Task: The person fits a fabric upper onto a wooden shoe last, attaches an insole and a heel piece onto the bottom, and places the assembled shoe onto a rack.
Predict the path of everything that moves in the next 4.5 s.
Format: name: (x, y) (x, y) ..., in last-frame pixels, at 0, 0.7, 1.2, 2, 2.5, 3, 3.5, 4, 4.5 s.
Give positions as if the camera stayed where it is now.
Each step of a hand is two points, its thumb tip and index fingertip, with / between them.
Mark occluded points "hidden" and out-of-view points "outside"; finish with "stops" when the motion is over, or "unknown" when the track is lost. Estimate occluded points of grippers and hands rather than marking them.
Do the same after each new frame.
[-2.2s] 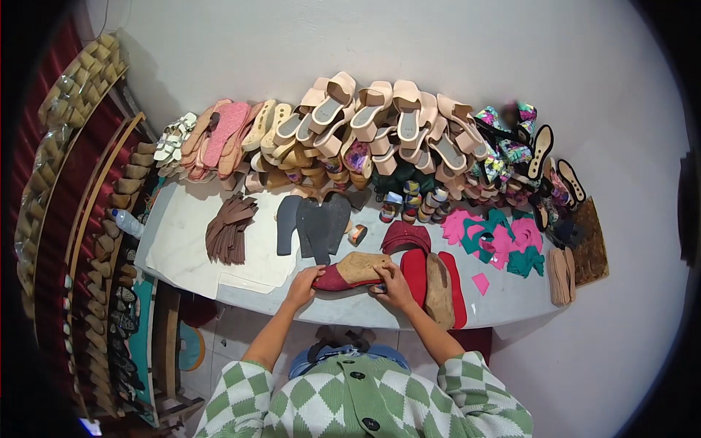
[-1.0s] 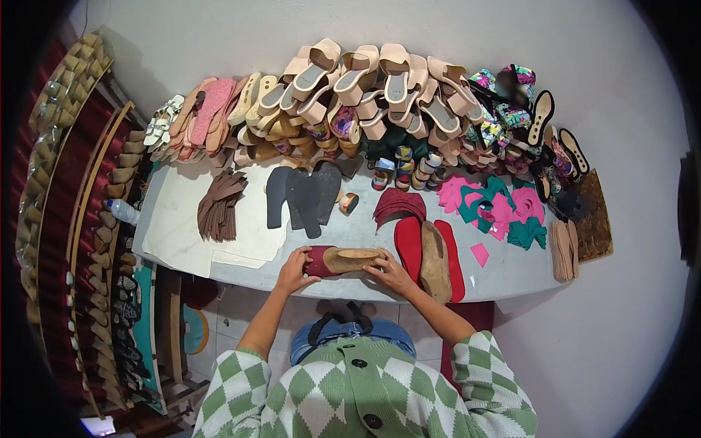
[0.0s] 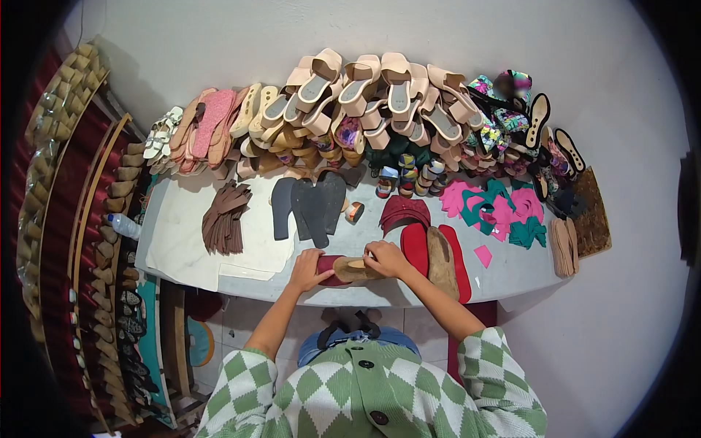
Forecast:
red sandal with maroon strap: (330, 273) (312, 261) (310, 256) (312, 264) (328, 270) (328, 271) (348, 271) stops
wooden shoe last: (355, 269) (353, 269) (352, 268) (352, 269) (351, 269) (359, 268) (403, 250) stops
left hand: (333, 271)/(322, 253) (341, 253)/(346, 256) (340, 251)/(345, 254) (340, 255)/(345, 256) (323, 288)/(313, 253) (318, 285)/(310, 251) (318, 285)/(310, 254) (321, 283)/(315, 255) (311, 250)/(314, 248)
right hand: (367, 256)/(371, 255) (369, 248)/(370, 250) (367, 250)/(369, 250) (362, 251)/(367, 251) (367, 278)/(357, 257) (380, 278)/(370, 255) (411, 274)/(423, 255) (407, 274)/(419, 260) (368, 247)/(371, 249)

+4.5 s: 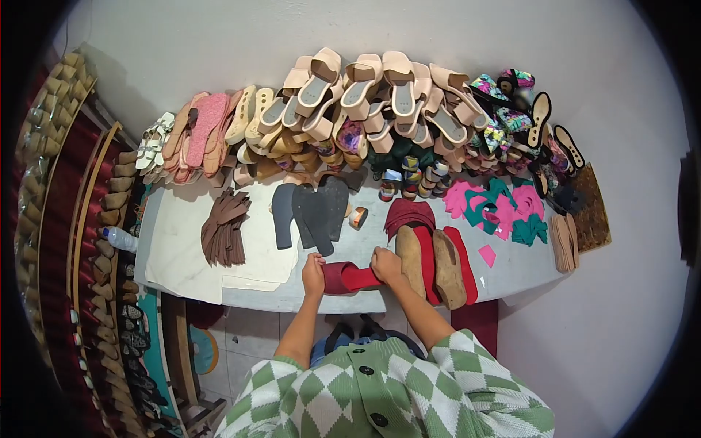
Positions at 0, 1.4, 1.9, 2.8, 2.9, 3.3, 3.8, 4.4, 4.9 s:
red sandal with maroon strap: (350, 278) (354, 279) (348, 280) (339, 283) (332, 286) (272, 315) (202, 345) (102, 300) (74, 279)
left hand: (316, 259)/(320, 257) (318, 268)/(318, 265) (316, 280)/(309, 275) (301, 286)/(297, 279) (294, 291)/(288, 285) (235, 328)/(232, 322) (176, 355)/(175, 352) (89, 308)/(89, 309) (65, 277)/(62, 279)
right hand: (374, 253)/(377, 255) (378, 276)/(389, 270) (373, 281)/(389, 272) (372, 280)/(370, 274) (367, 281)/(363, 278) (304, 299)/(305, 300) (226, 333)/(228, 330) (114, 289)/(118, 290) (75, 281)/(81, 278)

